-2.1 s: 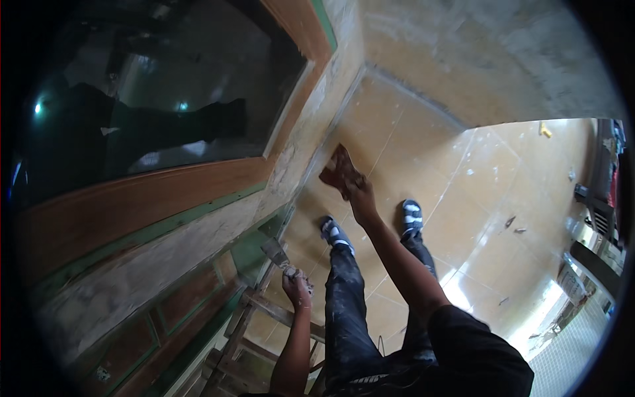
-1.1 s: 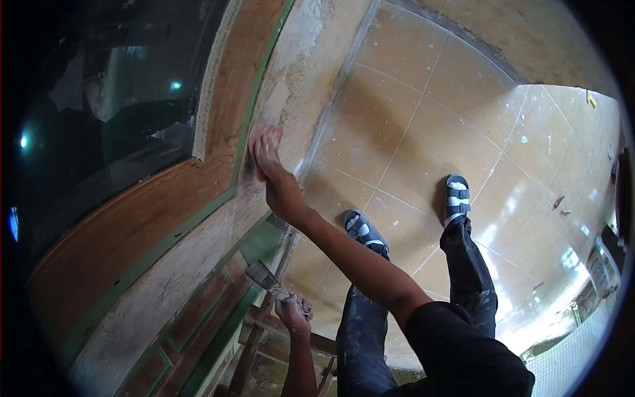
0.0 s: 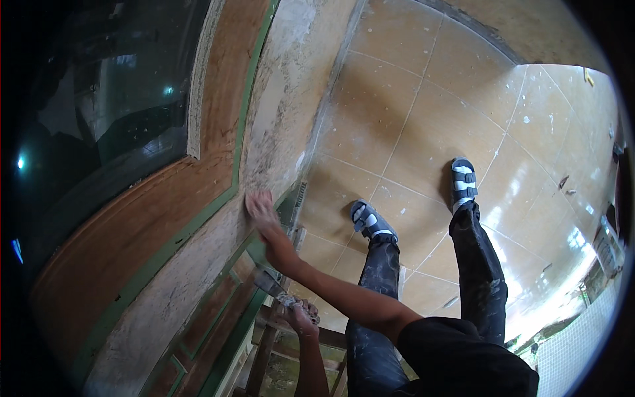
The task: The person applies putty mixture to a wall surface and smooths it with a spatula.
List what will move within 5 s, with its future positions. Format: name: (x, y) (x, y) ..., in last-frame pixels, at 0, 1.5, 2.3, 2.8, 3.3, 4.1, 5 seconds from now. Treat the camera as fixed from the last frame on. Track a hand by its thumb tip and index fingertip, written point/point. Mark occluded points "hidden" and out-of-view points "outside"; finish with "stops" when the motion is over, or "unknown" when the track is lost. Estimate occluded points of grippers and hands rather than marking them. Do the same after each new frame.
red plastic spatula: (258, 204) (252, 179) (292, 205) (265, 221) (260, 225) (311, 99) hidden
metal putty knife: (278, 292) (273, 302) (272, 310) (277, 308) (283, 308) (285, 321) outside
left hand: (298, 301)/(296, 302) (288, 304)/(291, 307) (289, 312)/(289, 312) (290, 311)/(293, 313) (293, 311)/(297, 312) (295, 317)/(298, 319) unknown
right hand: (268, 229)/(257, 200) (250, 203)/(254, 171) (287, 222)/(289, 193) (270, 238)/(268, 212) (263, 238)/(265, 209) (298, 139)/(303, 99) unknown

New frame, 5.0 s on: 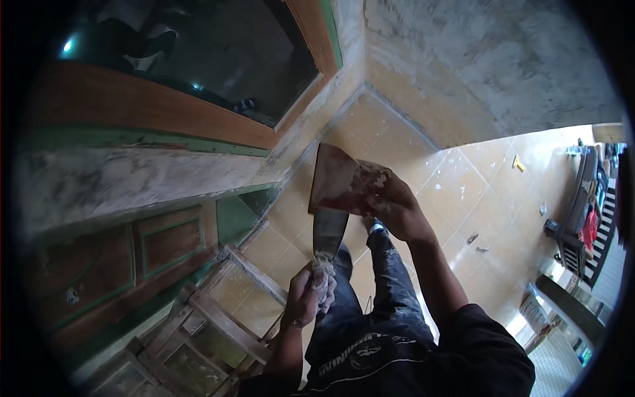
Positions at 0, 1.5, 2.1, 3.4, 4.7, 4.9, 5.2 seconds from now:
red plastic spatula: (343, 183) outside outside outside outside outside outside
metal putty knife: (325, 248) outside outside outside outside outside outside
left hand: (322, 272)/(328, 274) outside outside outside outside outside outside
right hand: (372, 197)/(361, 172) outside outside unknown

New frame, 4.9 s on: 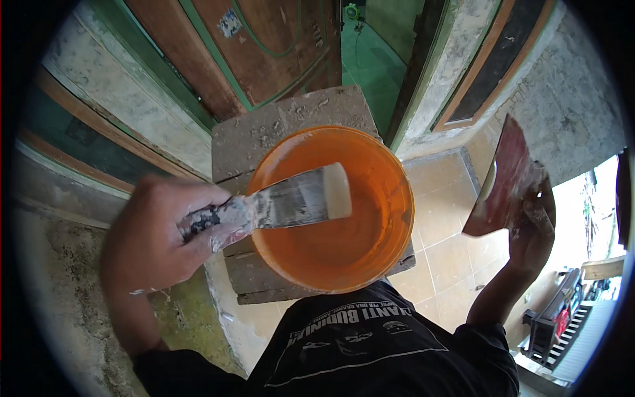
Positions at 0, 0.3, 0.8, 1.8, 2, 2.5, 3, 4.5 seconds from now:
red plastic spatula: (507, 185) (466, 216) (429, 267) (386, 310) (402, 326) (430, 352) (472, 355) (513, 344)
metal putty knife: (273, 206) (261, 212) (257, 196) (270, 297) (337, 323) (357, 351) (406, 369) (481, 347)
left hand: (235, 228)/(231, 215) (223, 239)/(217, 226) (229, 229)/(225, 223) (257, 326)/(275, 314) (317, 347)/(315, 331) (315, 350)/(344, 355) (387, 390)/(387, 383) (469, 365)/(463, 358)
right hand: (529, 204)/(532, 161) (506, 227)/(490, 189) (469, 292)/(456, 274) (429, 317)/(413, 299) (443, 331)/(430, 313) (461, 349)/(454, 337) (486, 362)/(488, 352) (510, 361)/(517, 357)

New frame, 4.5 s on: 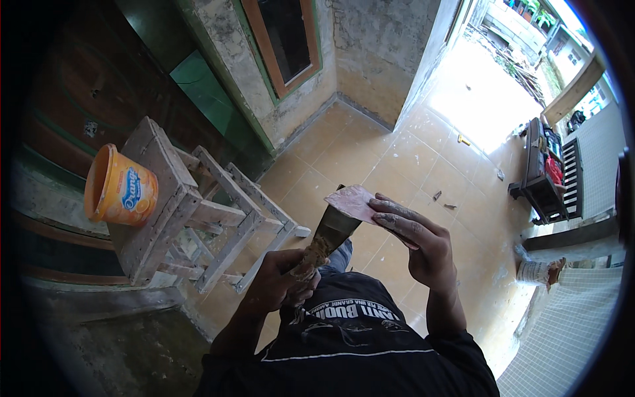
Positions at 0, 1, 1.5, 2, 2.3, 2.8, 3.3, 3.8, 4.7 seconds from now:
red plastic spatula: (357, 204) (355, 92) (361, 94) (336, 95) (328, 83) (327, 84) (330, 87) (325, 96) (320, 100)
metal putty knife: (327, 236) (300, 103) (282, 106) (292, 106) (287, 122) (276, 130) (275, 125) (272, 128) (275, 123)
left hand: (312, 264)/(321, 262) (274, 111)/(284, 93) (286, 114)/(280, 110) (296, 109)/(294, 112) (292, 124)/(290, 128) (279, 133)/(277, 133) (279, 127)/(276, 128) (276, 130)/(273, 131) (280, 126)/(276, 127)
right hand: (400, 233)/(379, 216) (375, 80)/(365, 79) (373, 97)/(370, 96) (340, 99)/(341, 96) (326, 90)/(326, 86) (322, 94)/(323, 87) (325, 95)/(325, 90) (320, 103)/(319, 100) (317, 105)/(318, 97)

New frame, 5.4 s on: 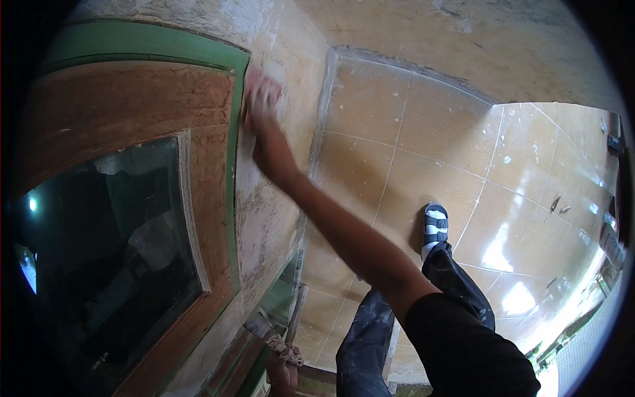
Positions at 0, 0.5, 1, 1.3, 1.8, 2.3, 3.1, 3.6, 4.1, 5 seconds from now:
red plastic spatula: (260, 89) (260, 131) (283, 61) (265, 225) (270, 138) (265, 83) (444, 387) hidden hidden hidden
metal putty knife: (269, 334) (264, 337) (262, 341) (264, 338) (265, 344) (261, 348) outside hidden hidden hidden
left hand: (289, 353)/(278, 340) (287, 353)/(276, 340) (283, 357)/(273, 344) (286, 357)/(276, 341) (286, 361)/(277, 346) (283, 363)/(276, 359) outside unknown
right hand: (272, 140)/(257, 109) (262, 175)/(252, 148) (288, 99)/(281, 80) (282, 246)/(271, 217) (272, 179)/(262, 156) (268, 123)/(261, 105) outside/(463, 382) unknown

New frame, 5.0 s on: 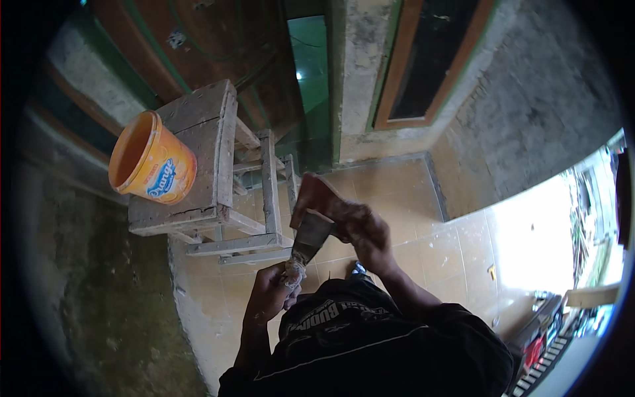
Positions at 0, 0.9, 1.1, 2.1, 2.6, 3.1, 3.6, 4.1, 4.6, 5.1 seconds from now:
red plastic spatula: (320, 205) (191, 271) (158, 264) (218, 51) (268, 80) (327, 225) (311, 285) (193, 243) (157, 222) (171, 209)
metal putty knife: (305, 250) (181, 298) (171, 295) (83, 278) (89, 152) (155, 163) (134, 150) (114, 138) (120, 149) (124, 141)
left hand: (299, 273)/(301, 277) (174, 316)/(182, 317) (166, 316)/(172, 317) (96, 284)/(100, 283) (81, 161)/(81, 154) (149, 152)/(151, 147) (152, 154)/(154, 147) (100, 154)/(109, 149) (108, 159)/(116, 156) (111, 155)/(117, 154)
right hand: (349, 227)/(342, 215) (212, 302)/(205, 294) (187, 292)/(175, 285) (235, 89)/(229, 61) (279, 117)/(267, 91) (325, 266)/(322, 250) (310, 319)/(308, 303) (203, 279)/(206, 259) (163, 253)/(167, 231) (177, 242)/(182, 214)

